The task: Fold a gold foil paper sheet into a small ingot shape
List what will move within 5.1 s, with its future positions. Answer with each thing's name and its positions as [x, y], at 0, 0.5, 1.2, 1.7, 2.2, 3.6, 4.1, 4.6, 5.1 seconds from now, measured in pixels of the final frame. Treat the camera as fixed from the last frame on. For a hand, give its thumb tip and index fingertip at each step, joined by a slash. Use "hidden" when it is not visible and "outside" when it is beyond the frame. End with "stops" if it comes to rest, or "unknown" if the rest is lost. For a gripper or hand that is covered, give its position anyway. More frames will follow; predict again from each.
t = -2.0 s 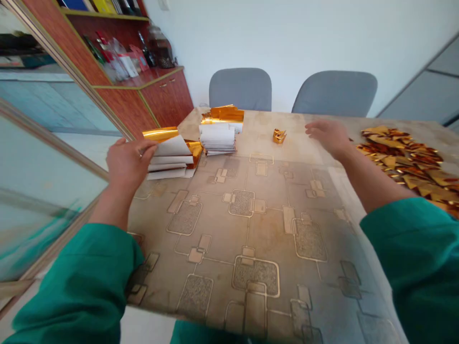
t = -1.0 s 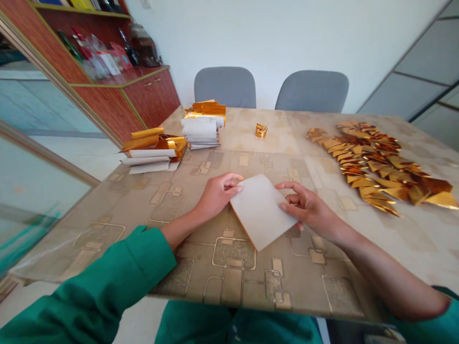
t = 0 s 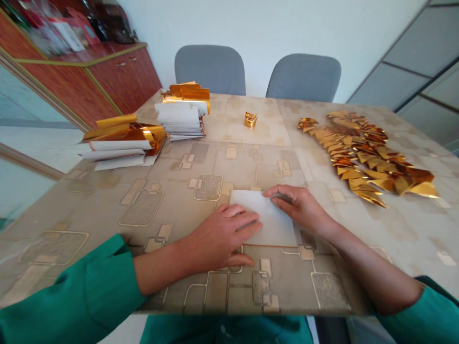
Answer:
gold foil paper sheet: [265, 218] [255, 209] [254, 205] [255, 203] [256, 205] [259, 206] [253, 205] [254, 204] [252, 212]
left hand: [254, 273]/[261, 229] [250, 228]/[247, 232] [241, 206]/[244, 194] [261, 254]/[266, 213] [259, 263]/[263, 219] [228, 232]/[237, 217] [241, 217]/[241, 213] [242, 214]/[241, 212] [241, 221]/[237, 220]
right hand: [273, 198]/[265, 198] [264, 229]/[263, 226] [268, 202]/[272, 207] [267, 201]/[273, 206] [268, 201]/[274, 206] [292, 229]/[283, 222] [263, 221]/[263, 212] [269, 212]/[267, 214] [268, 221]/[266, 222]

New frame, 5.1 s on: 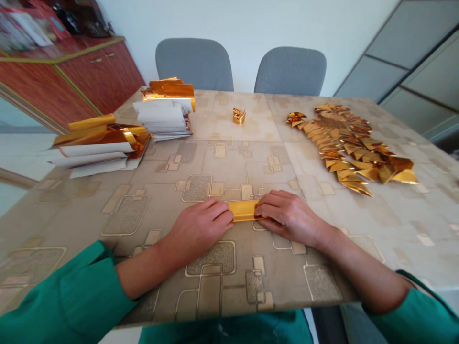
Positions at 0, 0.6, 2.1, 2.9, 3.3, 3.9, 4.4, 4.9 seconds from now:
gold foil paper sheet: [244, 210] [246, 206] [250, 202] [252, 198] [249, 199] [248, 199] [244, 200] [240, 202]
left hand: [233, 221]/[229, 220] [229, 209]/[228, 206] [232, 219]/[235, 219] [230, 212]/[231, 204] [228, 201]/[226, 203] [228, 200]/[222, 201] [229, 201]/[228, 198] [218, 211]/[229, 207]
right hand: [260, 218]/[258, 220] [260, 202]/[261, 208] [274, 199]/[271, 204] [241, 213]/[248, 221] [246, 207]/[252, 216] [246, 205]/[252, 211] [248, 203]/[250, 204] [250, 204]/[249, 202]

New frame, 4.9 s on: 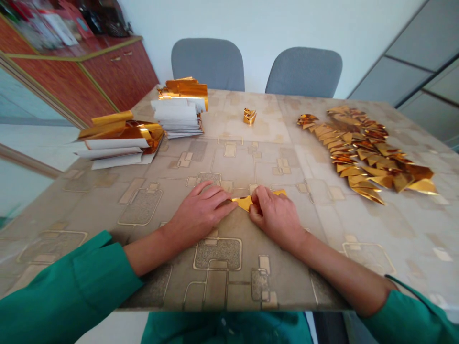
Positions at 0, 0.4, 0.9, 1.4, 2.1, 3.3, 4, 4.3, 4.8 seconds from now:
gold foil paper sheet: [248, 202] [249, 200] [252, 202] [251, 204] [253, 203] [256, 201] [255, 207] [257, 204] [247, 223]
left hand: [226, 209]/[237, 205] [239, 218]/[248, 211] [241, 226]/[254, 215] [238, 224]/[255, 216] [236, 211]/[239, 209] [240, 199]/[251, 179] [240, 199]/[240, 205] [239, 203]/[241, 198] [234, 212]/[244, 200]
right hand: [257, 203]/[256, 202] [256, 202]/[256, 203] [263, 213]/[258, 208] [259, 205]/[250, 200] [276, 223]/[266, 213] [271, 205]/[268, 192] [274, 209]/[272, 212] [279, 208]/[265, 191] [265, 226]/[252, 226]

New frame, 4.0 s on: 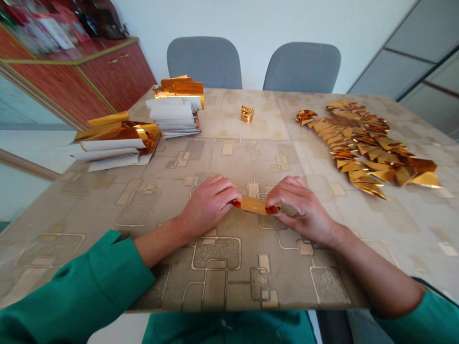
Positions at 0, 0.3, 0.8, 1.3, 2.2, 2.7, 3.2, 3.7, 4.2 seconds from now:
gold foil paper sheet: [253, 205] [255, 201] [245, 221] [248, 220] [242, 217] [243, 216] [244, 216] [244, 215] [248, 214]
left hand: [237, 197]/[237, 204] [236, 202]/[238, 197] [231, 210]/[242, 198] [244, 206]/[240, 209] [237, 227]/[239, 223] [244, 247]/[239, 224] [239, 243]/[237, 226] [241, 233]/[244, 217] [239, 239]/[239, 225]
right hand: [273, 207]/[270, 210] [277, 205]/[262, 188] [264, 224]/[250, 224] [257, 235]/[253, 235] [243, 233]/[248, 233] [245, 228]/[251, 234] [245, 226]/[253, 232] [244, 225]/[251, 231] [247, 225]/[256, 218]

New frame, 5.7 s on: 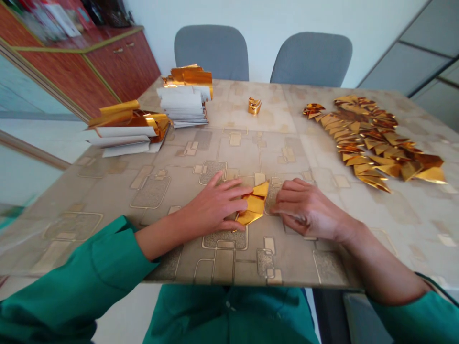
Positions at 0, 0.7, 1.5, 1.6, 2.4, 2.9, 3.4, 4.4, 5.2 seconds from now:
gold foil paper sheet: [255, 203] [254, 207] [253, 200] [253, 200] [253, 202] [254, 201] [267, 199] [263, 197] [261, 198]
left hand: [244, 231]/[243, 214] [245, 223]/[247, 208] [241, 229]/[251, 224] [237, 230]/[248, 226] [250, 225]/[239, 224] [248, 220]/[243, 212] [255, 199]/[254, 202] [249, 220]/[258, 205] [254, 231]/[260, 209]
right hand: [278, 213]/[268, 217] [264, 193]/[268, 195] [259, 212]/[261, 209] [260, 211]/[262, 208] [263, 197]/[269, 198] [259, 190]/[257, 188] [281, 201]/[288, 208] [266, 195]/[269, 197] [265, 195]/[270, 195]

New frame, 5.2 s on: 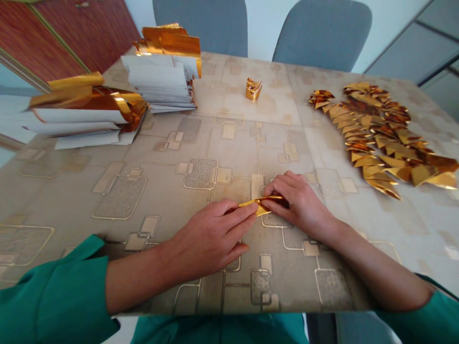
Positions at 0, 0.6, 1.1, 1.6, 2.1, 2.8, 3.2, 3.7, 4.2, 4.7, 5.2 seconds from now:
left hand: [250, 246]/[257, 219] [246, 244]/[254, 222] [244, 249]/[254, 221] [234, 252]/[257, 219] [233, 249]/[258, 220] [224, 254]/[254, 223] [223, 253]/[253, 225] [239, 247]/[242, 229] [235, 245]/[247, 227] [258, 212]/[250, 202] [262, 211]/[262, 201]
right hand: [263, 201]/[269, 200] [264, 202]/[267, 198] [275, 207]/[268, 202] [266, 206]/[268, 200] [267, 204]/[266, 198] [271, 200]/[266, 199] [272, 201]/[267, 197] [272, 201]/[269, 199] [274, 205]/[268, 199] [270, 199]/[266, 197] [272, 200]/[271, 203]

